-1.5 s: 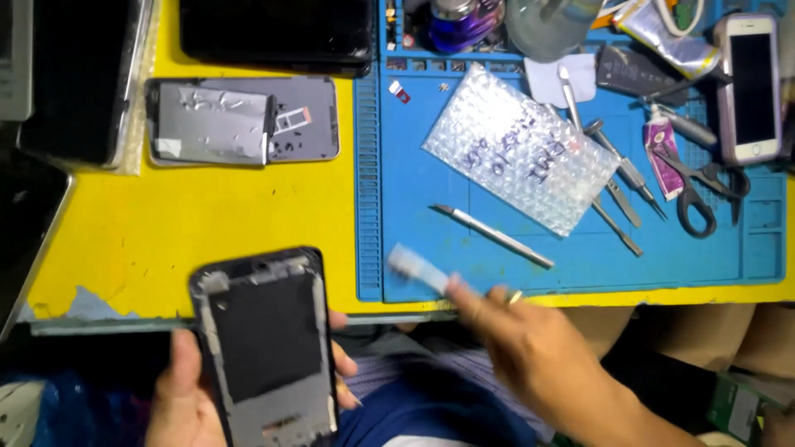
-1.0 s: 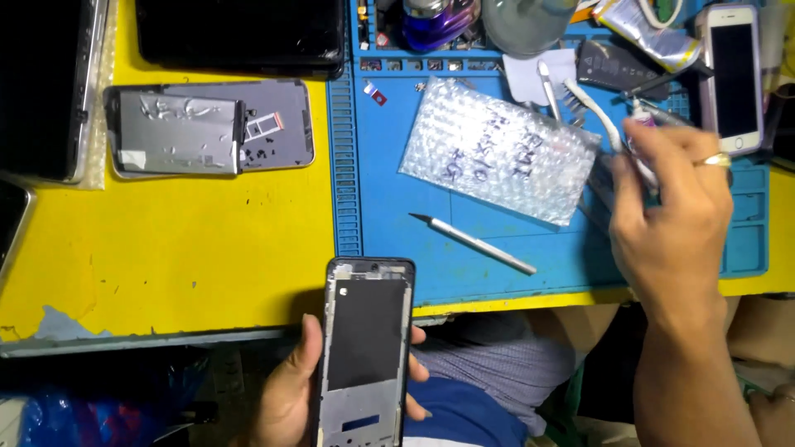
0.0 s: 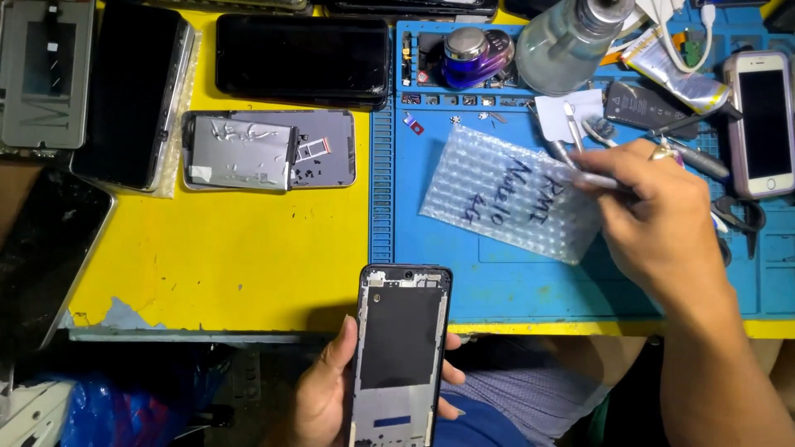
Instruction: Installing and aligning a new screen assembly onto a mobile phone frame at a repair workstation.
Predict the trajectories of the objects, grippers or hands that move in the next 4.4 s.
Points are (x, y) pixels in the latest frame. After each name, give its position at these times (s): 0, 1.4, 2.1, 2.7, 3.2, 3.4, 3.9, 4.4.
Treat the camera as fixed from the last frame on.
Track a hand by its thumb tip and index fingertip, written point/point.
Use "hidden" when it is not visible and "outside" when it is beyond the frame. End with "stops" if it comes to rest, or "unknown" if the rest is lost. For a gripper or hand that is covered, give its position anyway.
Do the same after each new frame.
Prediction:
black phone frame: (400, 360) (653, 250) (597, 262) (529, 284) (517, 270) stops
silver craft knife: (596, 180) hidden hidden (555, 288) (505, 266) (509, 250) stops
bubble wrap packet with handwriting: (513, 194) (445, 297) (468, 265) (500, 258) stops
left hand: (348, 318)/(438, 311) (446, 351)/(492, 285) (487, 284)/(486, 262) (456, 337)/(447, 227) (457, 340)/(436, 241) (457, 339)/(437, 243) (460, 313)/(437, 243) (460, 304)/(437, 242)
right hand: (585, 184)/(571, 159) (750, 267)/(630, 207) (671, 243)/(556, 243) (539, 329)/(518, 256) (511, 268)/(485, 253) (483, 263)/(470, 246) (463, 259)/(460, 247) (462, 258)/(463, 247)

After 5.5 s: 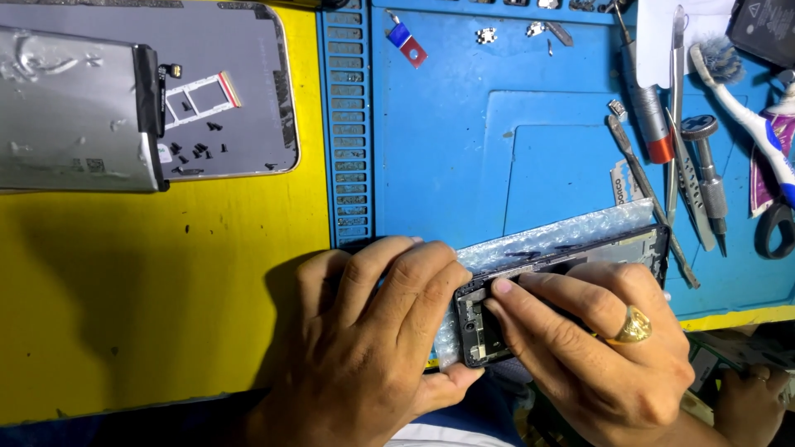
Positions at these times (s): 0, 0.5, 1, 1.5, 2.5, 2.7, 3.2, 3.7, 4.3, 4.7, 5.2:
silver craft knife: (571, 292) (572, 294) (573, 294) (577, 297) (580, 305) (576, 318) (570, 312) stops
left hand: (484, 339)/(457, 270) (481, 341)/(458, 271) (474, 353)/(456, 272) (477, 366)/(458, 272) (483, 359)/(459, 274) (486, 354)/(460, 273) (480, 350)/(459, 275) stops
right hand: (496, 301)/(499, 282) (492, 294)/(498, 282) (494, 300)/(497, 283) (498, 301)/(502, 283) (500, 307)/(502, 286) (504, 316)/(501, 291) (500, 308)/(501, 290) (496, 315)/(498, 293) stops

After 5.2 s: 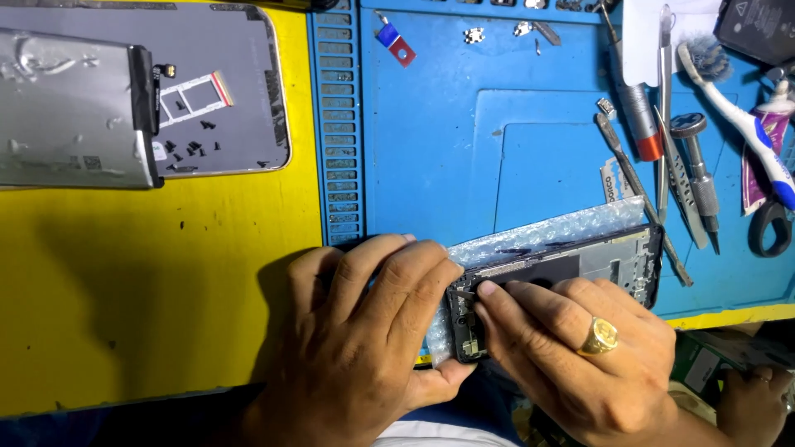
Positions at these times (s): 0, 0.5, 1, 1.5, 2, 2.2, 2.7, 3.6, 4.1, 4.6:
silver craft knife: (554, 312) (559, 317) (584, 310) (575, 301) (545, 298) (544, 296) (545, 296) (549, 295) (553, 300) (768, 348)
left hand: (467, 343)/(448, 269) (467, 359)/(450, 271) (476, 289)/(459, 288) (472, 365)/(455, 273) (462, 371)/(442, 270) (460, 363)/(441, 268) (462, 362)/(442, 267) (468, 361)/(445, 266) (468, 365)/(448, 267) (526, 369)/(507, 269)
right hand: (482, 312)/(486, 292) (488, 321)/(488, 297) (520, 296)/(527, 284) (503, 299)/(503, 281) (481, 294)/(486, 281) (481, 295)/(483, 281) (480, 295)/(482, 279) (480, 296)/(484, 282) (481, 291)/(487, 280) (711, 313)/(732, 311)

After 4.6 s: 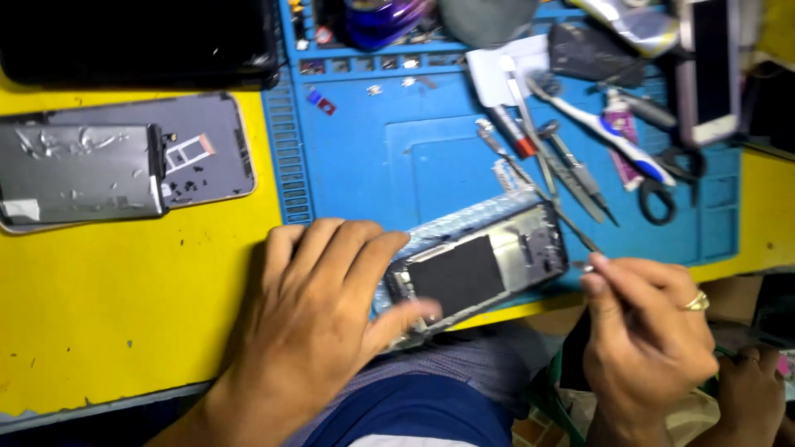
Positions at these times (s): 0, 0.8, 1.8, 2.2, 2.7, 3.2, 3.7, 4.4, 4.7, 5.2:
black phone frame: (478, 269) (429, 222) (423, 215) stops
silver craft knife: (627, 281) (662, 315) (539, 288) (482, 276) (470, 259) (464, 252) (466, 255) stops
bubble wrap packet with handwriting: (460, 255) (410, 237) (403, 236) stops
left hand: (439, 317)/(409, 241) (431, 254)/(414, 238) (390, 335)/(418, 239) (390, 330)/(404, 237) stops
right hand: (587, 263)/(597, 257) (634, 302)/(647, 280) unknown

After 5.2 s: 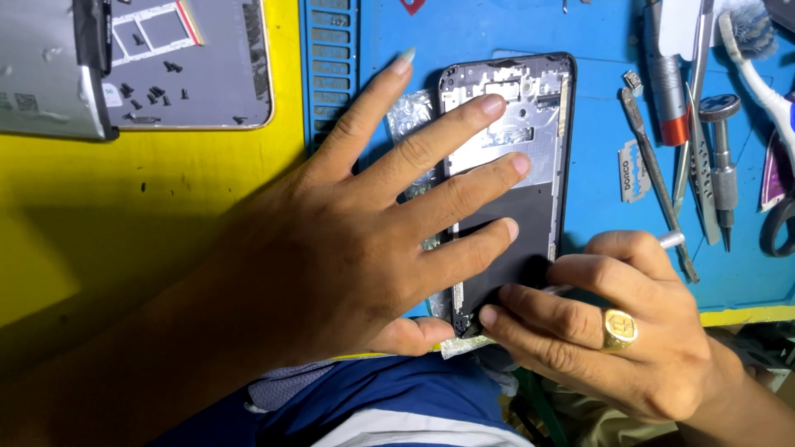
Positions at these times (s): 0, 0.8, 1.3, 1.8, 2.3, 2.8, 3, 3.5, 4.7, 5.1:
silver craft knife: (575, 283) (576, 283) (575, 285) (572, 288) (569, 282) (566, 287) (566, 291) (565, 292) (575, 303) (570, 308)
left hand: (440, 339)/(501, 230) (437, 345)/(501, 231) (438, 340)/(495, 232) (439, 344)/(501, 233) (440, 342)/(496, 234) (437, 344)/(496, 234) (431, 346)/(497, 233) (434, 345)/(495, 234) (428, 348)/(500, 235) (426, 350)/(500, 235)
right hand: (504, 325)/(487, 309) (507, 327)/(488, 308) (530, 334)/(488, 313) (519, 325)/(485, 311) (503, 324)/(482, 309) (502, 317)/(480, 312) (498, 320)/(481, 313) (499, 325)/(478, 312) (501, 337)/(484, 317) (496, 339)/(486, 315)

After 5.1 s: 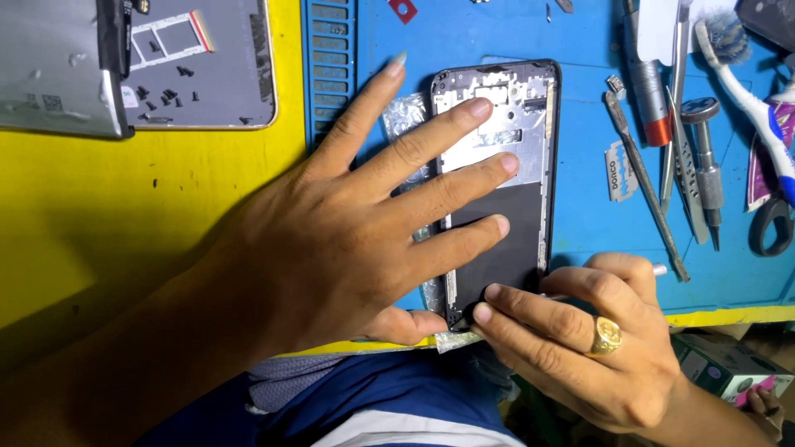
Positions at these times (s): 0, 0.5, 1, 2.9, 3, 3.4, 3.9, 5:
black phone frame: (496, 195) (496, 195) (523, 215) stops
silver craft knife: (563, 296) (568, 309) (783, 330) hidden hidden (635, 301) (631, 307) (639, 370)
bubble wrap packet with handwriting: (460, 217) (460, 217) (496, 241) (488, 239) stops
left hand: (426, 339)/(495, 225) (428, 336)/(494, 225) (475, 307)/(506, 326) (409, 409)/(378, 400) outside/(370, 446) (499, 347)/(448, 366) (470, 354)/(443, 357) outside/(456, 430)
right hand: (492, 327)/(482, 304) (485, 319)/(485, 298) (728, 282)/(738, 285) (715, 339)/(724, 349) unknown

